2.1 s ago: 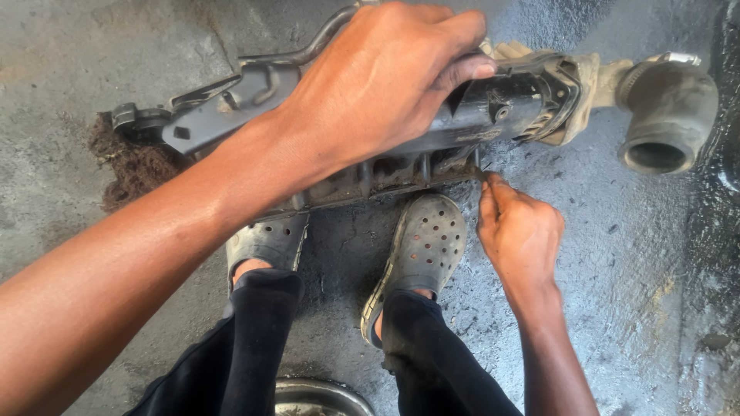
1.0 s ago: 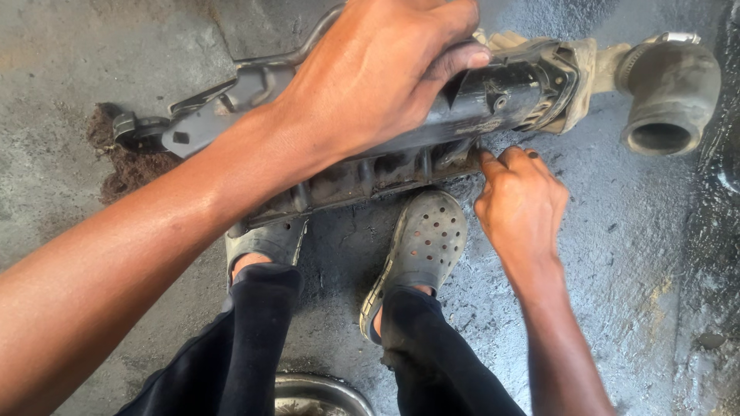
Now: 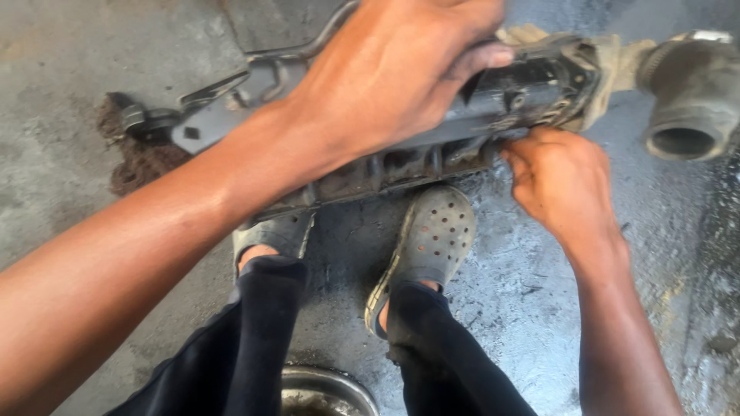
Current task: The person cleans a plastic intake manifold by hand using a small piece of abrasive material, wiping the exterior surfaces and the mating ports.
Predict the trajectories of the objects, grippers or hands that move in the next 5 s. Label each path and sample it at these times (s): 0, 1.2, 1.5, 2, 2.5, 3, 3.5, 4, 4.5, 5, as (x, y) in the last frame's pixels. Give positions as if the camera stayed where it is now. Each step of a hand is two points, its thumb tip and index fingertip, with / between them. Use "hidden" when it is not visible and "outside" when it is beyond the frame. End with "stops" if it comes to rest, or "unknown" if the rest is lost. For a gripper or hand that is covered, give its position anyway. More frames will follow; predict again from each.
black plastic intake manifold: (437, 113) (439, 106) (423, 99) (428, 85) outside (491, 19) (482, 40) (514, 34) (492, 22) (462, 28)
small pale abrasive piece: hidden (488, 150) (519, 186) (528, 224) (545, 224) (547, 219) (529, 210) (510, 189) (490, 168) (468, 144)
left hand: (506, 55)/(474, 38) (499, 51)/(454, 44) (513, 58)/(475, 41) (425, 184)/(432, 178) outside outside outside (549, 48)/(524, 16) (537, 10)/outside (520, 28)/outside
right hand: (511, 168)/(495, 149) (510, 164)/(499, 148) (526, 195)/(533, 177) (532, 235)/(538, 220) (551, 236)/(557, 222) (553, 227)/(560, 213) (536, 222)/(542, 207) (502, 189)/(501, 179) (482, 159)/(480, 123) (491, 150)/(482, 131)

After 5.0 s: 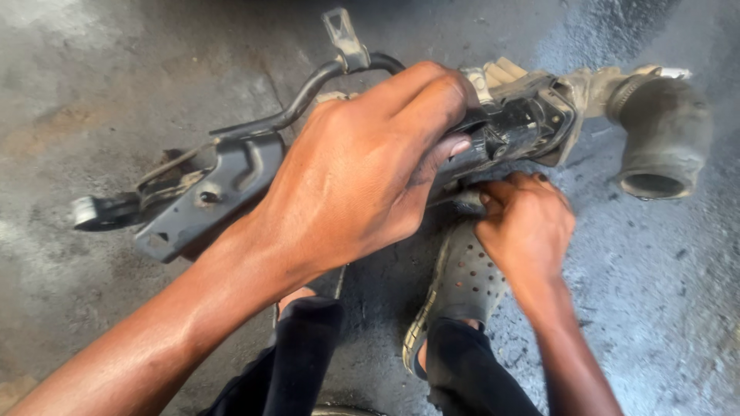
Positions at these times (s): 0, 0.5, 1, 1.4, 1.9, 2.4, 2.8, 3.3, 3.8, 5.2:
black plastic intake manifold: (399, 156) (396, 154) (388, 163) (397, 167) (398, 176) (393, 186) (391, 185) (398, 183) (402, 183) (384, 200)
small pale abrasive piece: (472, 200) (460, 193) (452, 191) hidden hidden hidden hidden hidden hidden hidden
left hand: (460, 149)/(449, 120) (477, 160)/(465, 127) (468, 140)/(445, 128) (430, 120)/(408, 112) (429, 122)/(403, 117) (428, 121)/(408, 114) (428, 112)/(407, 109) (429, 114)/(412, 108) (431, 114)/(413, 110) (411, 102)/(404, 89)
right hand: (497, 206)/(486, 186) (478, 201)/(467, 184) (464, 201)/(461, 188) (459, 199)/(457, 188) (473, 190)/(466, 178) (479, 183)/(466, 173) (486, 179)/(474, 168) (486, 180)/(471, 169) (484, 182)/(475, 170) (442, 209)/(437, 196)

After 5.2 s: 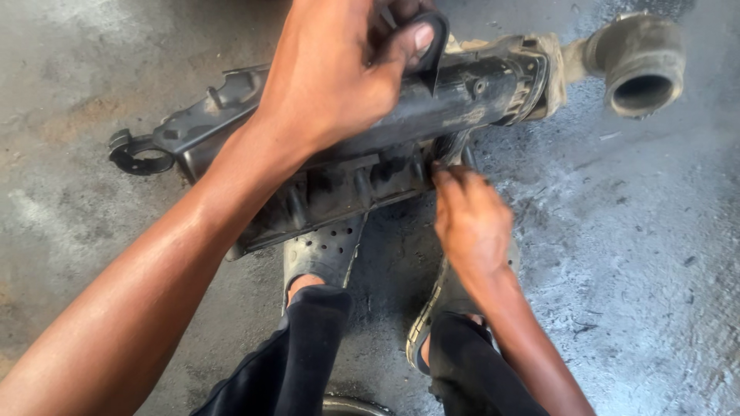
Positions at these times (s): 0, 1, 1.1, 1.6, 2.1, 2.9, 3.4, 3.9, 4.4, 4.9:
black plastic intake manifold: (393, 125) (397, 124) (401, 121) (405, 110) (417, 99) (408, 94) (399, 90) stops
left hand: (417, 30)/(412, 15) (419, 32)/(417, 18) (420, 35)/(416, 25) (436, 36)/(425, 31) (436, 36)/(432, 22) (432, 43)/(423, 37) (434, 40)/(415, 38) (431, 41)/(418, 33) (434, 39)/(419, 37) (436, 41)/(419, 39)
right hand: (447, 173)/(442, 160) (454, 184)/(440, 161) (451, 182)/(438, 158) (440, 168)/(434, 154) (428, 178)/(430, 172) (439, 186)/(434, 183) (430, 196)/(426, 189) (421, 189)/(420, 181) (419, 184)/(420, 181) (434, 176)/(437, 163)

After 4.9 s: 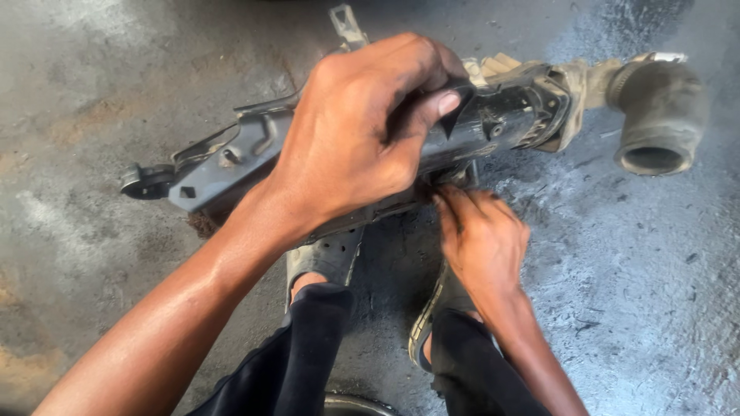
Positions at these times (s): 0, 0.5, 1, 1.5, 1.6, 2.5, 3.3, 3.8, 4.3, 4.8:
black plastic intake manifold: (407, 148) (411, 147) (407, 148) (396, 137) (399, 132) (357, 140) (346, 142) (346, 143) (348, 144) (352, 141)
left hand: (449, 97)/(430, 96) (448, 104)/(429, 99) (454, 103)/(440, 91) (457, 109)/(443, 93) (463, 117)/(440, 105) (449, 118)/(440, 89) (445, 122)/(440, 99) (439, 125)/(443, 94) (433, 135)/(446, 103) (434, 133)/(442, 109)
right hand: (443, 199)/(446, 185) (447, 201)/(434, 181) (446, 211)/(434, 187) (449, 215)/(438, 187) (446, 209)/(440, 191) (447, 218)/(454, 202) (438, 217)/(444, 226) (448, 224)/(443, 232) (451, 221)/(450, 228) (457, 218)/(456, 223)

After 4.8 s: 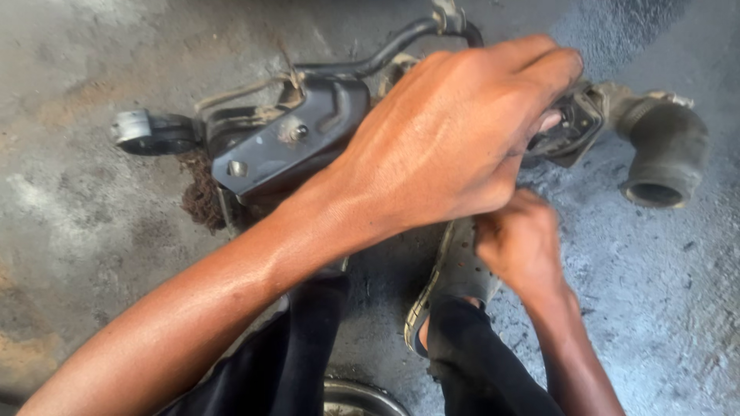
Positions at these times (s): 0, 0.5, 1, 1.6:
black plastic intake manifold: (416, 129) (413, 131) (417, 126) (456, 131)
left hand: (511, 127)/(532, 103) (512, 130)/(541, 100) (517, 117)/(540, 98) (537, 89)/(540, 77)
right hand: (476, 210)/(476, 216) (479, 214)/(477, 211) (477, 217)/(472, 214) (454, 184)/(462, 188)

